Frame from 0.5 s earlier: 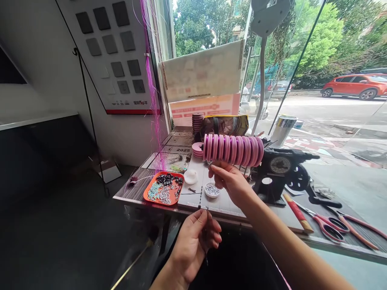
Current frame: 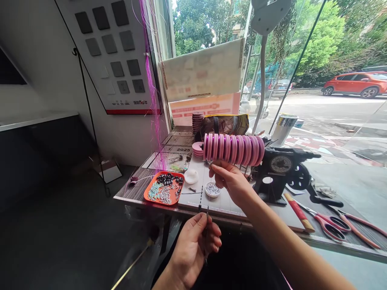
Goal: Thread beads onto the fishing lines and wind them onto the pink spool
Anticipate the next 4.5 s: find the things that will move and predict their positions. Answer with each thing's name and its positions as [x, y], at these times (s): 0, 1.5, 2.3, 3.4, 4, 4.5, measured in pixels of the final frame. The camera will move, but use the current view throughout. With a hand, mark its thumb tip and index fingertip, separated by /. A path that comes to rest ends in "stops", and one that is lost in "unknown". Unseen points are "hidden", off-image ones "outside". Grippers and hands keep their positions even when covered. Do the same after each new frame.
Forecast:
fishing line with black beads: [208, 211] [206, 184] [205, 199] hidden hidden hidden
fishing line with black beads: hidden hidden hidden [210, 168] [214, 165] [219, 166]
left hand: [208, 214]/[212, 222] [210, 174]/[209, 179] [207, 199]/[208, 201] [208, 177]/[210, 169] [216, 168]/[215, 173] [221, 164]/[218, 171]
right hand: [213, 166]/[213, 172] [209, 162]/[210, 167] [205, 192]/[207, 199] unknown

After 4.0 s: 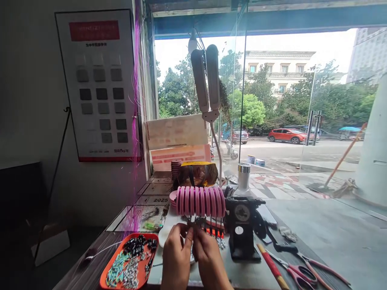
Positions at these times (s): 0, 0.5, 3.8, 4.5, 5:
fishing line with black beads: [191, 226] [193, 228] [205, 262] [202, 279] [201, 287]
left hand: [192, 229]/[192, 234] [194, 225]/[194, 233] [208, 267]/[207, 262] [204, 284]/[208, 287] outside
right hand: [190, 234]/[184, 230] [195, 217]/[199, 230] [206, 253]/[207, 258] [203, 264]/[203, 276] [202, 273]/[204, 285]

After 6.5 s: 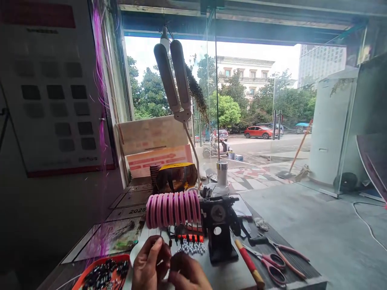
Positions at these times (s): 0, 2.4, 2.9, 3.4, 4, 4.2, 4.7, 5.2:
fishing line with black beads: [166, 248] [157, 267] outside outside outside outside outside [158, 287]

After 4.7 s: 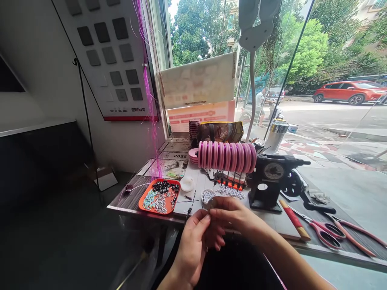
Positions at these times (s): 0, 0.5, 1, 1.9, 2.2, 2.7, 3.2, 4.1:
fishing line with black beads: [209, 210] [208, 198] [211, 191] [212, 172] [214, 181] [211, 191] [209, 194] hidden
left hand: [212, 214]/[215, 219] [208, 187]/[208, 182] [215, 170]/[213, 174] [214, 169]/[211, 172] [216, 181]/[214, 190] [215, 195]/[216, 198] [211, 195]/[214, 197] [212, 197]/[208, 191]
right hand: [210, 211]/[214, 217] [208, 213]/[212, 216] [211, 213]/[211, 215] [210, 166]/[212, 172] [211, 167]/[216, 174] [210, 187]/[212, 193] [212, 190]/[212, 197] [213, 175]/[211, 179]

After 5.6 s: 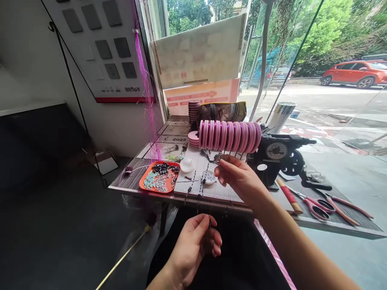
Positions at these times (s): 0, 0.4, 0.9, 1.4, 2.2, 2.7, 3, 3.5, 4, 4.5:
fishing line with black beads: [212, 213] [211, 220] [211, 226] [217, 210] [214, 198] [212, 203] [211, 204] [210, 206] [209, 207] [215, 180]
left hand: [210, 215]/[215, 226] [212, 219]/[215, 224] [212, 233]/[218, 221] [220, 215]/[225, 201] [217, 190]/[216, 196] [213, 200]/[214, 207] [211, 203]/[213, 211] [209, 206]/[211, 213] [210, 209]/[210, 216] [217, 175]/[214, 167]
right hand: [221, 161]/[221, 164] [221, 160]/[222, 164] [222, 159]/[222, 163] [219, 152]/[218, 155] [219, 157]/[222, 162] [218, 157]/[222, 162] [219, 156]/[223, 162] [218, 156]/[222, 162] [218, 156]/[222, 162] [218, 156]/[220, 160]

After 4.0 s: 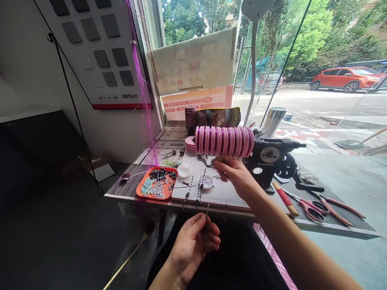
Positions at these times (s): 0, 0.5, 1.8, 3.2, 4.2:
fishing line with black beads: [207, 213] [212, 186] [213, 179] hidden hidden
fishing line with black beads: hidden hidden hidden [213, 175] [217, 197]
left hand: [208, 215]/[208, 222] [214, 180]/[211, 173] [216, 188]/[215, 197] [213, 198]/[209, 184] [218, 199]/[222, 208]
right hand: [214, 162]/[219, 167] [214, 162]/[216, 165] [216, 161]/[218, 165] [220, 166]/[216, 165] [222, 157]/[217, 159]

